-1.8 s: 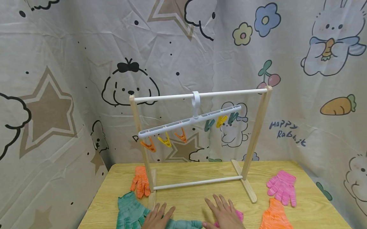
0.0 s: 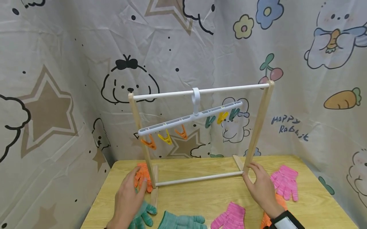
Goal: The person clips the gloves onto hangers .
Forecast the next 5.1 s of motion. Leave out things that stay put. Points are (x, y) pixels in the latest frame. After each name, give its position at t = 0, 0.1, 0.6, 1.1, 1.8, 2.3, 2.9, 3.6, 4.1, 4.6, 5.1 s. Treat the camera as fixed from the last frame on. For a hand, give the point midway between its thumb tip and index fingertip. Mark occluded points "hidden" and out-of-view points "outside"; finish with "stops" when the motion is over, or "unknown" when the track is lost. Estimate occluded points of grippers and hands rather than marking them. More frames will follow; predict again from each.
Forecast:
left hand: (142, 169) (140, 165) (135, 150) (138, 144) (144, 144) (144, 148) stops
right hand: (239, 166) (243, 161) (250, 143) (245, 138) (242, 143) (242, 145) (242, 146) stops

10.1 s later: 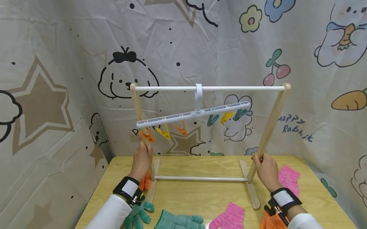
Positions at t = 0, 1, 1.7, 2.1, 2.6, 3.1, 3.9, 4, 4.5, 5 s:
left hand: (146, 142) (146, 141) (147, 144) (146, 155) (146, 162) (147, 170) (144, 179) (145, 181) (156, 190) (166, 203)
right hand: (249, 154) (249, 154) (249, 156) (253, 162) (248, 169) (234, 177) (216, 189) (214, 190) (207, 196) (202, 200)

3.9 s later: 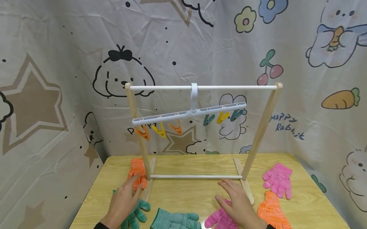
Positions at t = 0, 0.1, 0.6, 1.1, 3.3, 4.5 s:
left hand: (140, 177) (141, 180) (152, 189) (162, 201) unknown
right hand: (212, 186) (210, 188) (203, 194) (198, 198) stops

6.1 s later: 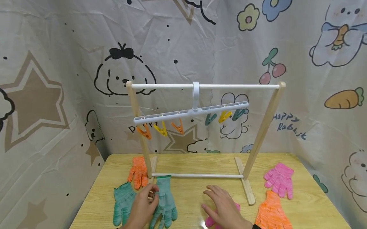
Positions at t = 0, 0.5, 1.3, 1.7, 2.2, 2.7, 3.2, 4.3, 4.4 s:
green knit glove: (164, 202) (162, 192) (154, 184) (152, 179) (148, 173) stops
left hand: (156, 191) (154, 182) (145, 178) (142, 173) (137, 169) (135, 167) (136, 166) stops
right hand: (198, 195) (194, 188) (186, 174) (178, 169) (170, 163) (160, 153) (151, 144) (144, 130) (144, 130)

